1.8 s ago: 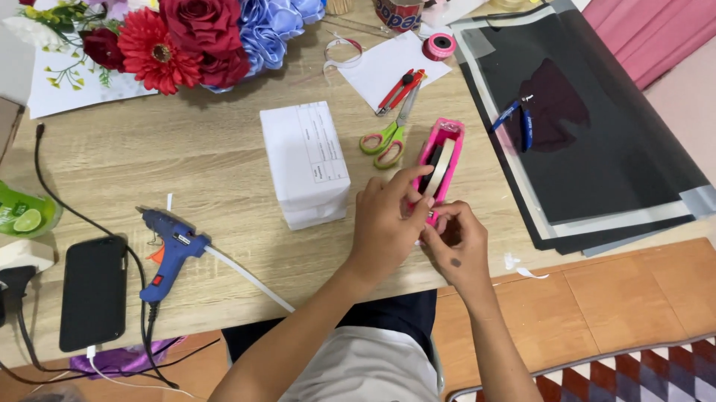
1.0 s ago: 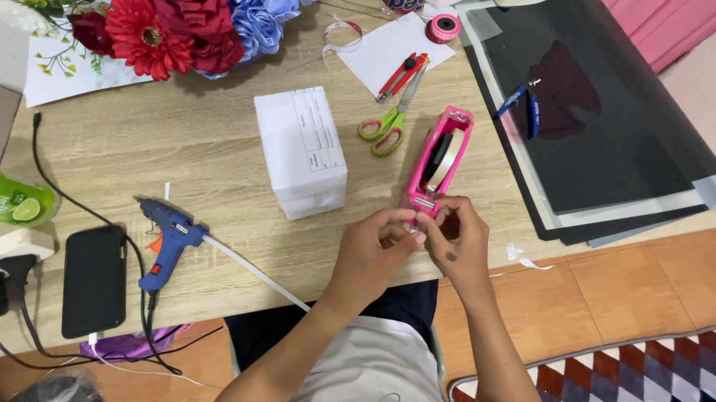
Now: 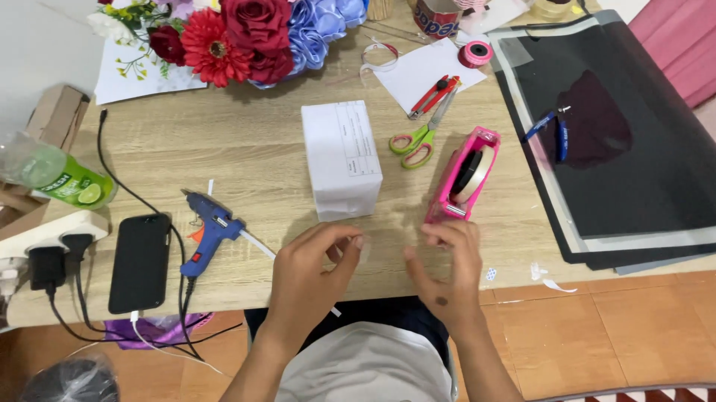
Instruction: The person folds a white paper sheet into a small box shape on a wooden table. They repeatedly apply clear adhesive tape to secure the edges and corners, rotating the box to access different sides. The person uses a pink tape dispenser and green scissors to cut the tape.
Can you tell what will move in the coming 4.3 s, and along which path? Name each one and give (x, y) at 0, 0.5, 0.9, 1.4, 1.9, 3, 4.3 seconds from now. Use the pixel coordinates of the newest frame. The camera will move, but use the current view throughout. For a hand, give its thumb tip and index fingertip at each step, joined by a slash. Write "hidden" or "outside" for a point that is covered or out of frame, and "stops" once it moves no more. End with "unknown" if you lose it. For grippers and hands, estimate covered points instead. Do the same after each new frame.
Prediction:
clear tape strip: (365, 236) (375, 217) (370, 204) (365, 191) (349, 192) (344, 203) (356, 199)
left hand: (359, 243)/(362, 240) (365, 224)/(363, 229) (358, 220)/(356, 218) (349, 205)/(352, 205) (336, 207)/(334, 207) (328, 226)/(330, 227) (340, 208)/(339, 213)
right hand: (409, 246)/(424, 229) (382, 213)/(378, 205) (384, 188)/(382, 186) (375, 174)/(379, 176) (368, 176)/(355, 170) (361, 187)/(351, 171) (369, 188)/(372, 188)

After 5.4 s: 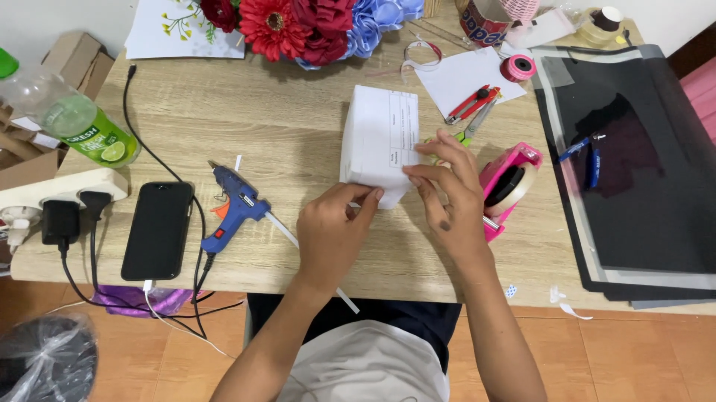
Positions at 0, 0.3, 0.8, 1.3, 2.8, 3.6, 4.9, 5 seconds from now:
clear tape strip: (394, 182) (394, 182) (392, 182) (391, 180) (393, 182) (383, 185) stops
left hand: (376, 191)/(373, 196) (376, 192)/(371, 196) (375, 191)/(369, 196) (373, 190)/(368, 194) (376, 192)/(367, 202) (366, 198)/(362, 191) (363, 186)/(343, 154) (360, 187)/(344, 154)
right hand: (414, 171)/(408, 168) (416, 175)/(406, 169) (389, 195)/(404, 171) (406, 180)/(403, 170) (413, 176)/(403, 169) (390, 183)/(405, 174) stops

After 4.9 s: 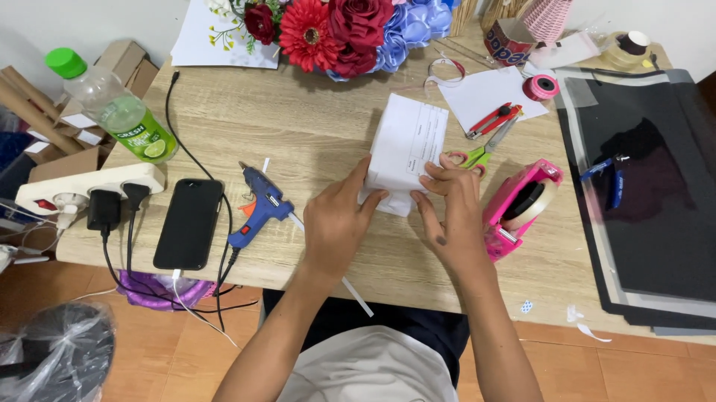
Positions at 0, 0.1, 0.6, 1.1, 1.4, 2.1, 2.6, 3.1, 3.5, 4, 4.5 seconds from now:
white paper box: (405, 153) (405, 153) (405, 164) (361, 166) (356, 161) (356, 161) (356, 161) (356, 161) (350, 152) stops
clear tape strip: hidden hidden hidden hidden hidden (519, 237) hidden hidden hidden hidden (368, 221)
left hand: (385, 193)/(368, 161) (382, 194)/(368, 162) (404, 222)/(372, 164) (377, 203)/(405, 175) (514, 231)/(498, 216) (521, 242)/(505, 249) (451, 240)/(443, 248) (367, 221)/(366, 213) (336, 215)/(342, 213) (356, 226)/(358, 228) (362, 214)/(339, 227)
right hand: (413, 193)/(425, 184) (415, 194)/(425, 183) (400, 239)/(431, 210) (441, 255)/(441, 247) (507, 261)/(536, 257) (502, 259)/(511, 251) (504, 256)/(509, 260) (425, 227)/(421, 197) (367, 249)/(374, 184) (386, 223)/(384, 217) (387, 228)/(387, 229)

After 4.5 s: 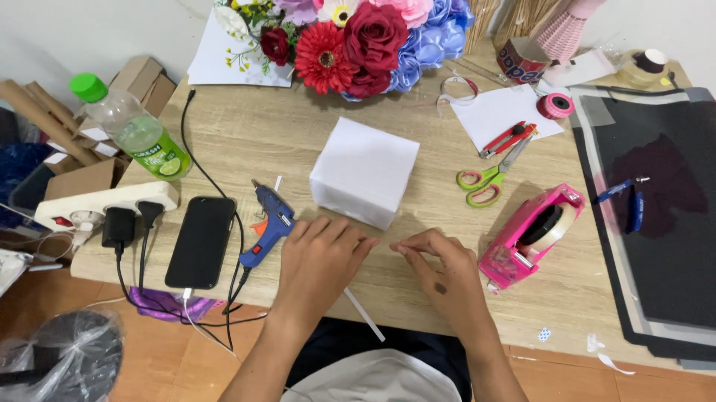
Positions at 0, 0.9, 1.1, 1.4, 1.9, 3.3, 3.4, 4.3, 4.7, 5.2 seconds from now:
white paper box: (364, 171) (364, 171) (364, 171) (364, 171) (362, 172) (363, 169) (363, 169) (372, 171) (375, 167) (380, 160)
clear tape strip: (384, 243) (380, 258) (381, 258) (379, 256) (380, 225) (383, 208) (383, 208) (384, 212) (394, 207) hidden
left hand: (377, 236)/(353, 248) (354, 261)/(364, 235) (382, 279)/(365, 245) (368, 259)/(362, 254) (360, 218)/(356, 218) (364, 202)/(362, 194) (364, 202)/(361, 195) (375, 233)/(386, 190) (384, 210)/(379, 200) (418, 219)/(436, 211)
right hand: (403, 251)/(403, 253) (402, 255)/(407, 257) (399, 256)/(405, 257) (399, 254)/(407, 256) (396, 234)/(399, 229) (401, 219)/(405, 217) (404, 218)/(404, 216) (385, 212)/(386, 194) (421, 215)/(407, 208) (509, 269)/(536, 262)

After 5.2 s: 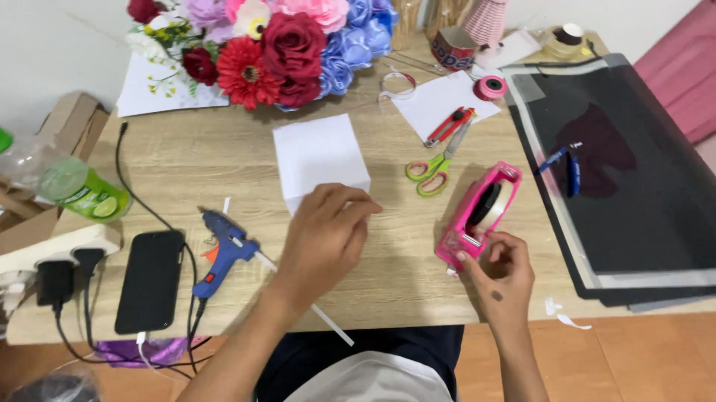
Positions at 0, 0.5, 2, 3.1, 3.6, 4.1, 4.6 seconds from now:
clear tape strip: hidden (485, 227) (357, 277) (330, 241) (324, 208) (323, 200) (322, 199)
left hand: (361, 220)/(377, 209) (484, 225)/(479, 234) (340, 295)/(340, 291) (303, 253)/(312, 255) (296, 214)/(294, 215) (296, 207)/(293, 209) (296, 205)/(293, 211)
right hand: (463, 253)/(486, 241) (455, 260)/(475, 260) (378, 276)/(367, 272) (360, 235)/(363, 203) (349, 202)/(355, 196) (344, 195)/(351, 190) (343, 193)/(350, 189)

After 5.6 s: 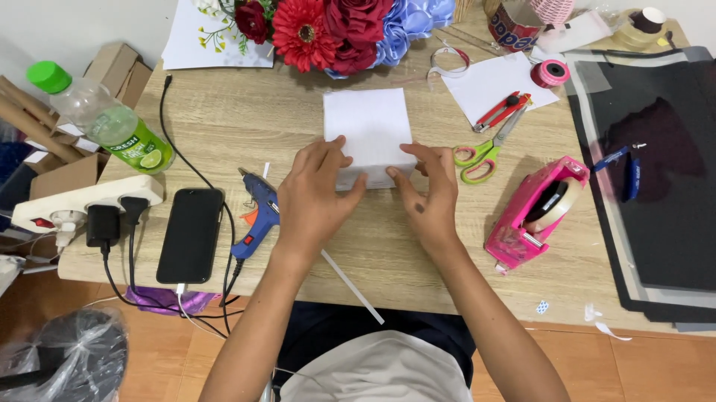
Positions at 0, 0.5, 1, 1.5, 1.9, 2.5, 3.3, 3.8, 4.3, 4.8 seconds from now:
clear tape strip: hidden hidden hidden hidden (556, 240) (491, 256) (404, 277) (396, 274) stops
left hand: (362, 178)/(350, 165) (362, 172)/(357, 163) (340, 167)/(345, 149) (566, 220)/(522, 244) (559, 237)/(537, 250) (440, 243)/(428, 248) (405, 276)/(387, 286) (395, 271)/(381, 284) (389, 263)/(372, 276) (393, 266)/(373, 279)
right hand: (386, 168)/(402, 149) (394, 170)/(397, 150) (468, 222)/(459, 200) (528, 255)/(549, 242) (530, 253)/(541, 249) (532, 258)/(541, 251) (441, 278)/(403, 275) (398, 284)/(389, 274) (402, 283)/(389, 252) (417, 279)/(408, 278)

